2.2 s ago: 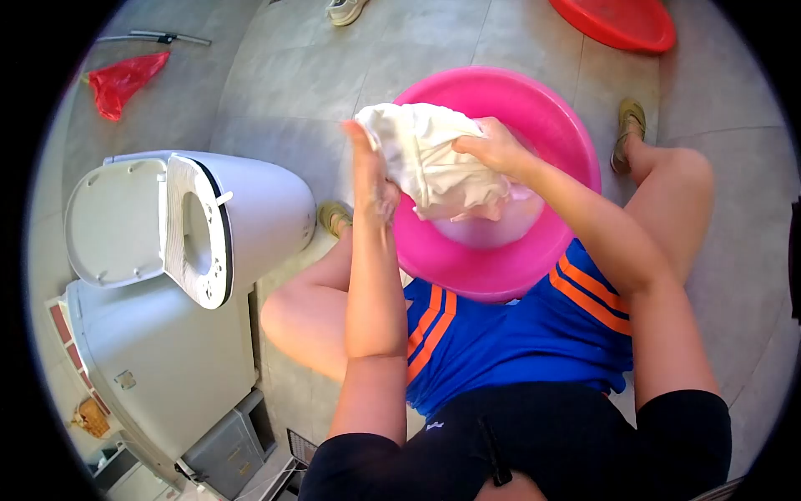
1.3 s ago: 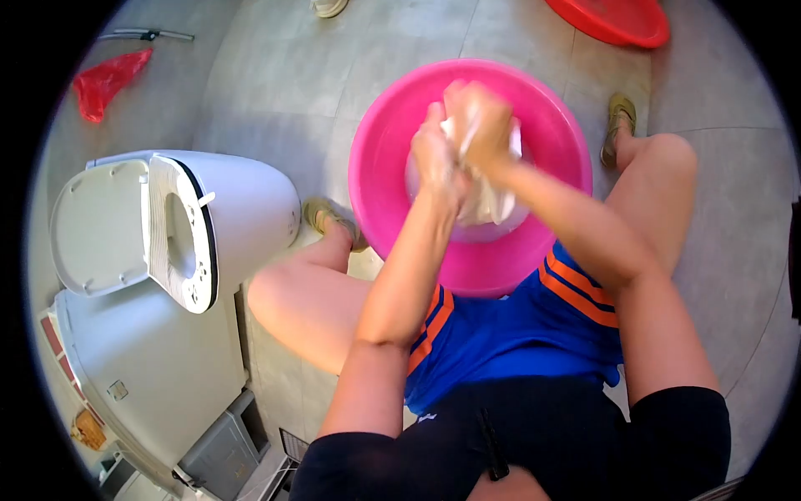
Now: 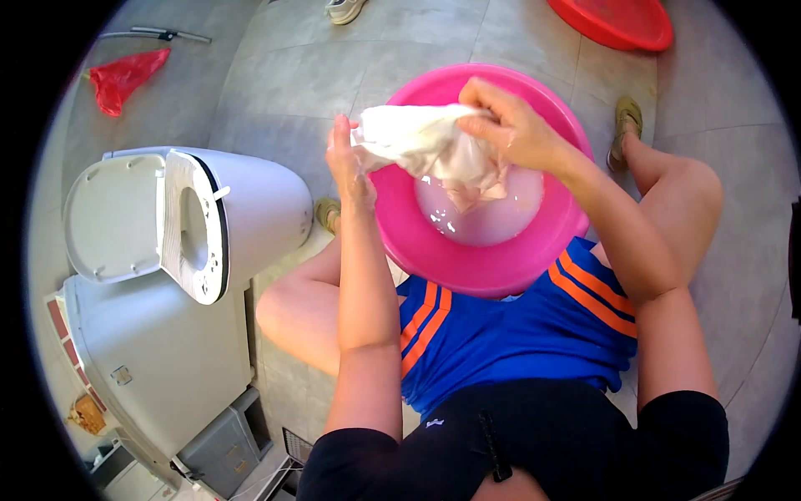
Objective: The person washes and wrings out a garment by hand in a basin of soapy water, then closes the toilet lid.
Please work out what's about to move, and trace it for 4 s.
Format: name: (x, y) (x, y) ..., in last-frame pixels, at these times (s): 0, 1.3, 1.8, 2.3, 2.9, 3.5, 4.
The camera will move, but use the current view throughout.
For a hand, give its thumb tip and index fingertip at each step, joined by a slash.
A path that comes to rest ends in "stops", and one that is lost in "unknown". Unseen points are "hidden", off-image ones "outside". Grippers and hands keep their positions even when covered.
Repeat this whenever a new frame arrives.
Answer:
white wet garment: (438, 148) (479, 164) (491, 141) (480, 164) (454, 163) (462, 155) (482, 170)
left hand: (336, 119)/(357, 121) (443, 117)/(466, 117) (431, 122)/(449, 127) (450, 111)/(450, 132) (419, 129)/(417, 133) (419, 133)/(438, 122) (458, 117)/(479, 116)
right hand: (463, 125)/(472, 118) (447, 117)/(465, 110) (435, 136)/(444, 142) (484, 82)/(486, 102) (473, 155)/(446, 128) (411, 204)/(427, 187) (454, 107)/(469, 120)

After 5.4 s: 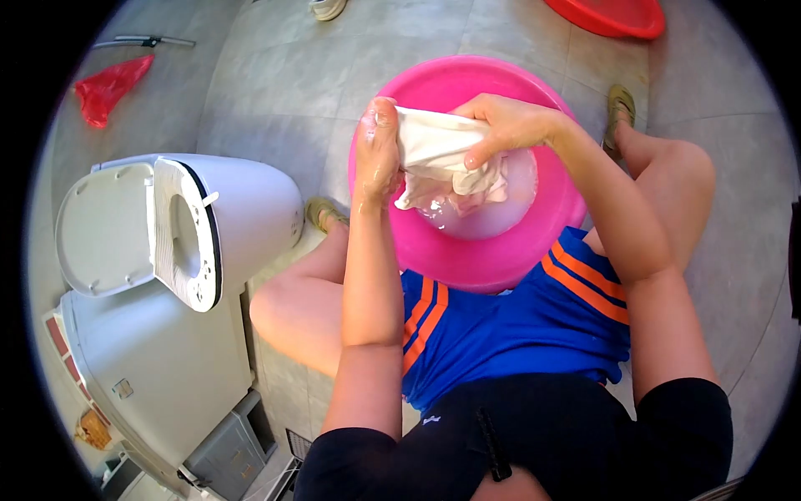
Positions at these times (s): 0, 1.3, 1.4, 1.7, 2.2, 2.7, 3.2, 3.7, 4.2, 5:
white wet garment: (448, 158) (473, 158) (470, 158) (457, 158) (436, 149) (480, 145) (470, 165) (422, 162) (458, 146) (469, 160)
left hand: (379, 98)/(401, 106) (439, 102)/(468, 113) (442, 94)/(460, 108) (436, 122)/(440, 110) (378, 111)/(411, 116) (406, 115)/(431, 129) (436, 109)/(456, 121) (410, 101)/(417, 105) (404, 127)/(431, 135) (426, 108)/(450, 111)
right hand: (477, 170)/(455, 148) (467, 73)/(469, 95) (452, 64)/(453, 81) (437, 95)/(428, 86) (429, 143)/(414, 118) (415, 143)/(427, 150) (449, 78)/(458, 98) (431, 159)/(427, 148) (410, 180)/(420, 148) (459, 99)/(460, 116)

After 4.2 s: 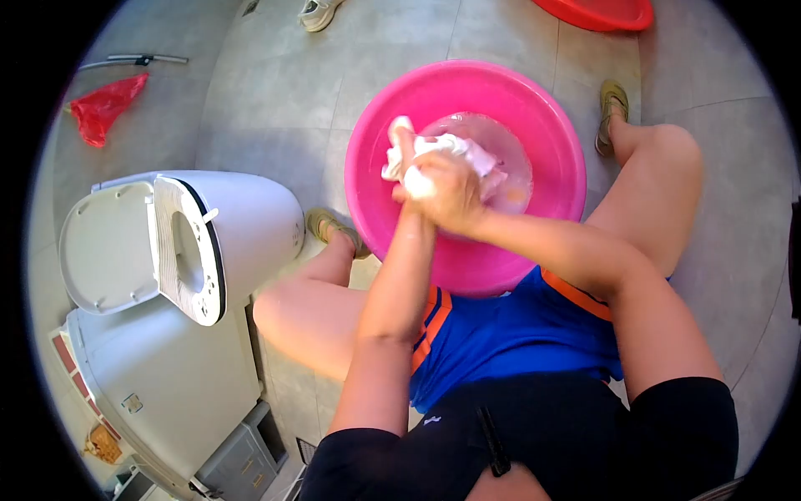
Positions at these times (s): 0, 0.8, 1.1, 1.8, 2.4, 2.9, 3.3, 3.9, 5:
white wet garment: (451, 153) (462, 166) (460, 167) (444, 166) (473, 151) (470, 174) (441, 171) (476, 164) (463, 175)
left hand: (396, 137)/(423, 143) (417, 117)/(441, 118) (421, 146)/(395, 121) (377, 139)/(407, 137) (416, 132)/(442, 135) (445, 125)/(469, 131) (371, 139)/(395, 142) (414, 153)/(442, 153) (447, 151)/(444, 144)
right hand: (404, 190)/(411, 158) (449, 105)/(451, 122) (451, 126)/(458, 133) (464, 146)/(463, 133) (422, 168)/(429, 159) (459, 106)/(470, 120) (463, 143)/(454, 130) (417, 201)/(423, 173) (429, 118)/(434, 116)

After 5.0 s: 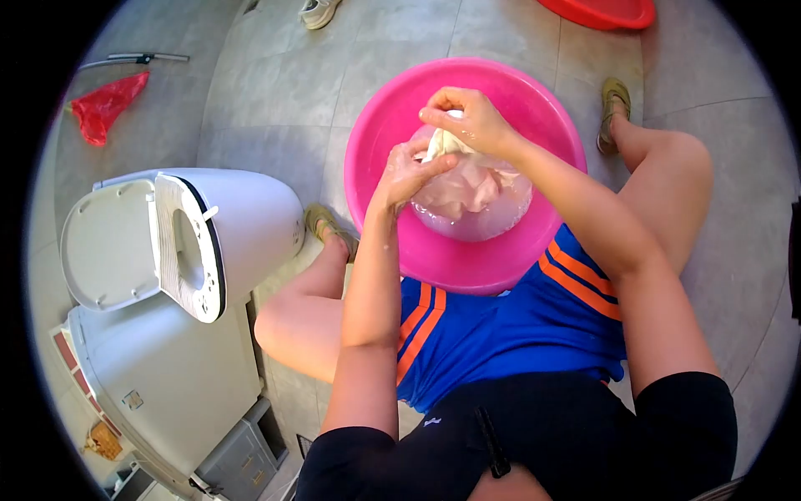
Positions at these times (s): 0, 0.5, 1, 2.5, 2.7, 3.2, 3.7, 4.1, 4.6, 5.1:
white wet garment: (461, 173) (442, 162) (460, 167) (429, 165) (419, 161) (442, 154) (451, 165) (457, 167) (451, 166) (424, 155)
left hand: (444, 149)/(442, 141) (362, 137)/(394, 129) (442, 128)/(466, 126) (394, 117)/(403, 114) (363, 117)/(384, 121) (407, 139)/(438, 131) (434, 123)/(451, 124) (424, 120)/(443, 122) (411, 146)/(419, 145) (334, 140)/(362, 129)
right hand: (426, 115)/(432, 114) (472, 129)/(469, 131) (434, 123)/(439, 115) (406, 105)/(410, 75) (452, 176)/(449, 153) (414, 157)/(433, 134) (438, 121)/(449, 130) (452, 121)/(468, 127) (459, 122)/(474, 130) (457, 145)/(443, 122)

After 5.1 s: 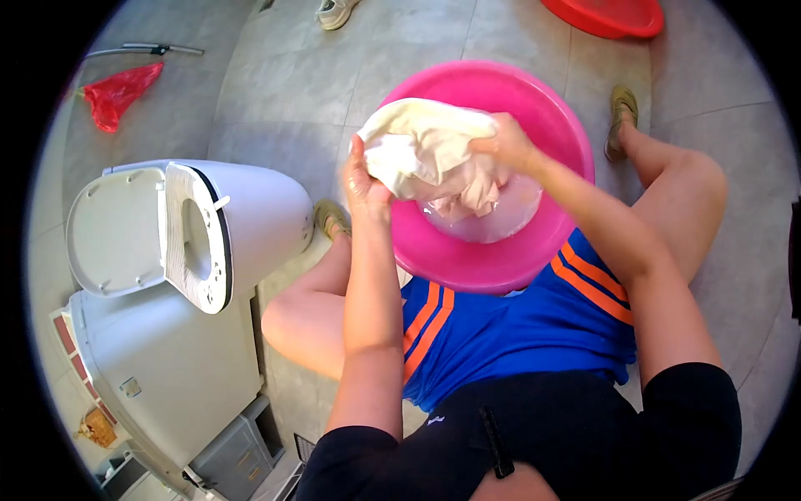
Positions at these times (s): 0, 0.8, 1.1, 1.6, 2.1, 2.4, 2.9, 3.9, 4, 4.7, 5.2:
white wet garment: (438, 153) (474, 152) (472, 159) (488, 148) (465, 160) (467, 151) (435, 145) (453, 159) (460, 156) (473, 150) (439, 153)
left hand: (351, 134)/(378, 126) (456, 119)/(472, 118) (455, 127)/(471, 128) (435, 129)/(447, 126) (450, 133)/(453, 130) (440, 150)/(439, 139) (388, 128)/(416, 118) (434, 124)/(455, 117) (442, 122)/(462, 119) (447, 157)/(445, 153) (389, 126)/(422, 118)
right hand: (471, 144)/(457, 122) (455, 108)/(472, 119) (464, 103)/(473, 120) (437, 136)/(450, 146) (457, 112)/(462, 114) (470, 126)/(452, 104) (443, 153)/(440, 139) (437, 119)/(446, 129) (441, 119)/(448, 129) (466, 97)/(465, 92) (439, 149)/(441, 128)

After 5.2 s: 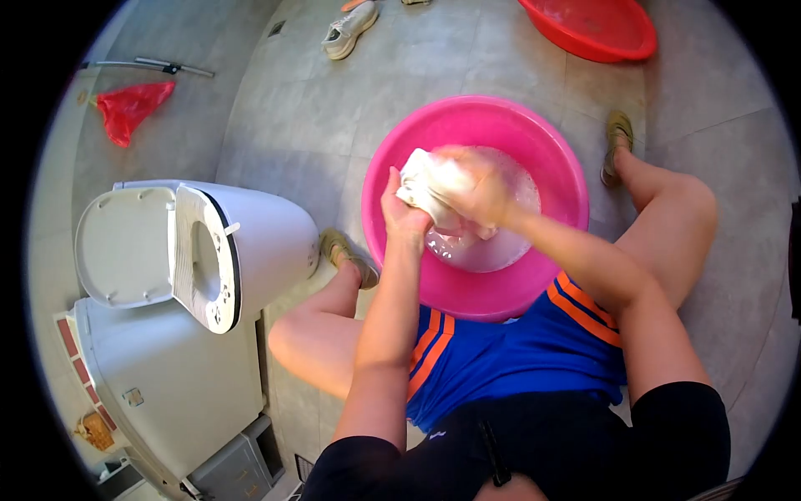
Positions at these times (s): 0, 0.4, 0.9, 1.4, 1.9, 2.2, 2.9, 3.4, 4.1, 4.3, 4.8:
white wet garment: (438, 190) (454, 179) (462, 171) (474, 193) (451, 200) (449, 205) (449, 188) (470, 201) (474, 205) (449, 201) (455, 192)
left hand: (392, 164)/(423, 155) (428, 144)/(455, 147) (429, 163)/(446, 168) (444, 152)/(468, 159) (424, 168)/(424, 154) (431, 162)/(436, 162) (434, 170)/(456, 171) (451, 166)/(467, 164) (467, 201)/(455, 172) (422, 191)/(418, 179) (393, 185)/(419, 179)
right hand: (437, 187)/(439, 167) (434, 168)/(442, 155) (434, 165)/(440, 182) (479, 118)/(479, 129) (435, 140)/(432, 138) (439, 160)/(428, 171) (426, 196)/(446, 182) (456, 150)/(468, 155) (447, 181)/(444, 173) (461, 209)/(449, 189) (426, 229)/(425, 197)

